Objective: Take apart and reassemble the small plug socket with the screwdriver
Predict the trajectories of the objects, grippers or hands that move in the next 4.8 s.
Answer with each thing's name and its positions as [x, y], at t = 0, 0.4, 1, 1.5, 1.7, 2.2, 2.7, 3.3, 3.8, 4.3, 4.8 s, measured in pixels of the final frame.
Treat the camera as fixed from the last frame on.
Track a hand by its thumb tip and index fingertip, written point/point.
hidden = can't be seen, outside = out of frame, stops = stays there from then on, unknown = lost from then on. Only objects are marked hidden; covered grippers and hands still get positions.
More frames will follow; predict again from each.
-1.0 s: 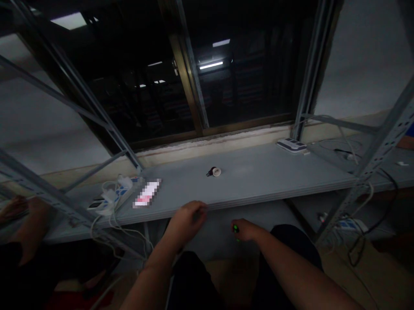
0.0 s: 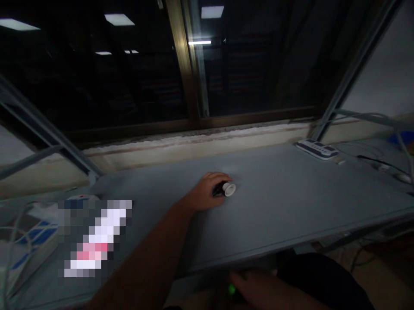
green and black screwdriver: [233, 290] [231, 245] [226, 154] [223, 162] [223, 162] [224, 165] [223, 163] [221, 160] [223, 160] [221, 161] [224, 159]
left hand: [223, 198]/[233, 182] [230, 199]/[227, 188] [231, 201]/[232, 188] [233, 201]/[227, 192] stops

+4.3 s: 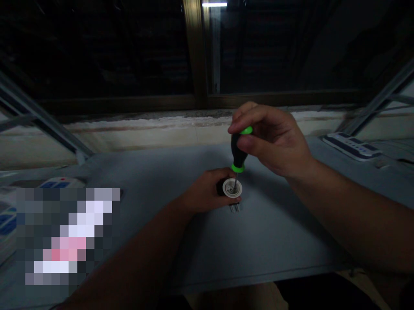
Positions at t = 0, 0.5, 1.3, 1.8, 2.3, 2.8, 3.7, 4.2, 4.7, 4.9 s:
green and black screwdriver: [239, 155] [245, 152] [245, 155] [242, 154] [244, 156] [254, 156] [263, 165] [257, 164] [261, 166] [257, 161]
right hand: [239, 143]/[231, 133] [247, 133]/[227, 131] [256, 136]/[234, 143] [250, 131]/[249, 125] [243, 147]/[246, 128] [250, 146]/[252, 127] [272, 160]/[274, 137] [262, 167]/[270, 140] [270, 166]/[272, 139] [254, 167]/[267, 131]

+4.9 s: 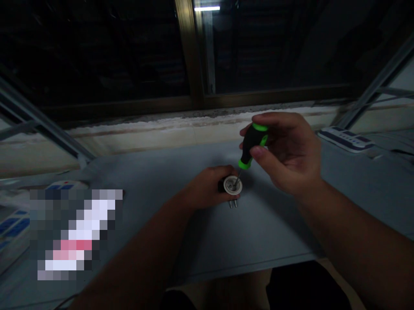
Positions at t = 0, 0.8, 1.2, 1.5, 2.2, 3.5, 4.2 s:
green and black screwdriver: [249, 152] [247, 156] [246, 157] [245, 157] [244, 161] [242, 169] [249, 161]
right hand: [248, 158]/[256, 123] [246, 166]/[259, 132] [247, 165]/[257, 136] [246, 165]/[253, 137] [240, 173]/[252, 144] [247, 179]/[239, 161] [256, 171]/[252, 149]

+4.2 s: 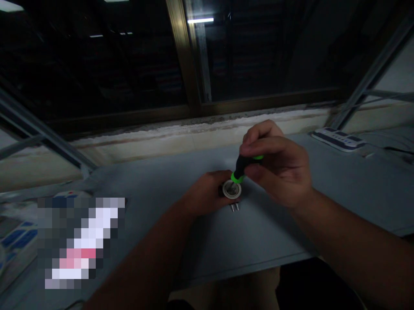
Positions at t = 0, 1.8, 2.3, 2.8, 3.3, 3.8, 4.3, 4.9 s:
right hand: [249, 176]/[243, 156] [250, 171]/[238, 152] [247, 178]/[239, 156] [244, 179]/[238, 157] [248, 178]/[263, 156] [259, 158]/[246, 149] [251, 168]/[243, 153] [257, 163]/[239, 143]

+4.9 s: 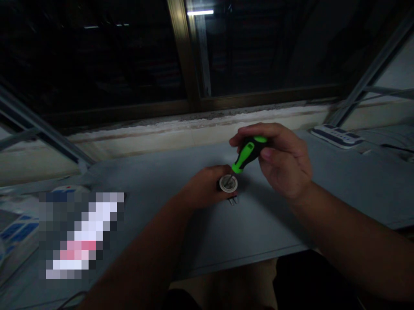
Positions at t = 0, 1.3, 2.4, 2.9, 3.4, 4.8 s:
green and black screwdriver: [244, 158] [253, 139] [256, 142] [255, 143] [258, 135] [257, 139]
white round lamp socket: [228, 183] [206, 172] hidden hidden hidden hidden
black two-pin plug body: [219, 185] [230, 189] [230, 184] [218, 168] [225, 173] [224, 180]
left hand: [236, 194]/[232, 184] [216, 181]/[215, 162] [223, 185]/[234, 179] [221, 173]/[226, 163] [226, 181]/[227, 164] [229, 186]/[234, 181]
right hand: [255, 156]/[238, 135] [260, 121]/[266, 107] [260, 125]/[266, 122] [259, 127]/[265, 123] [265, 118]/[271, 115] [262, 122]/[276, 110]

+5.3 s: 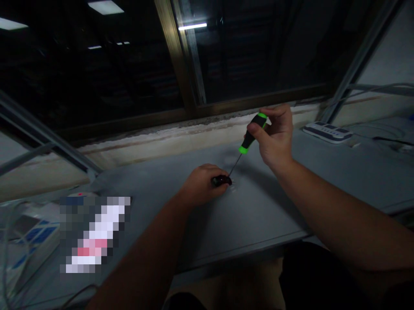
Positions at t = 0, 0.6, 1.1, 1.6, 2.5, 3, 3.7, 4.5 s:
black two-pin plug body: [222, 180] [223, 181] [224, 180] [225, 179] [223, 179] [224, 178] [225, 179] [229, 185]
right hand: [247, 127]/[262, 116] [256, 118]/[257, 111] [265, 113]/[261, 112] [261, 115]/[267, 109] [253, 127]/[256, 113] [264, 121]/[260, 114] [267, 114]/[260, 110] [264, 109]/[258, 103]

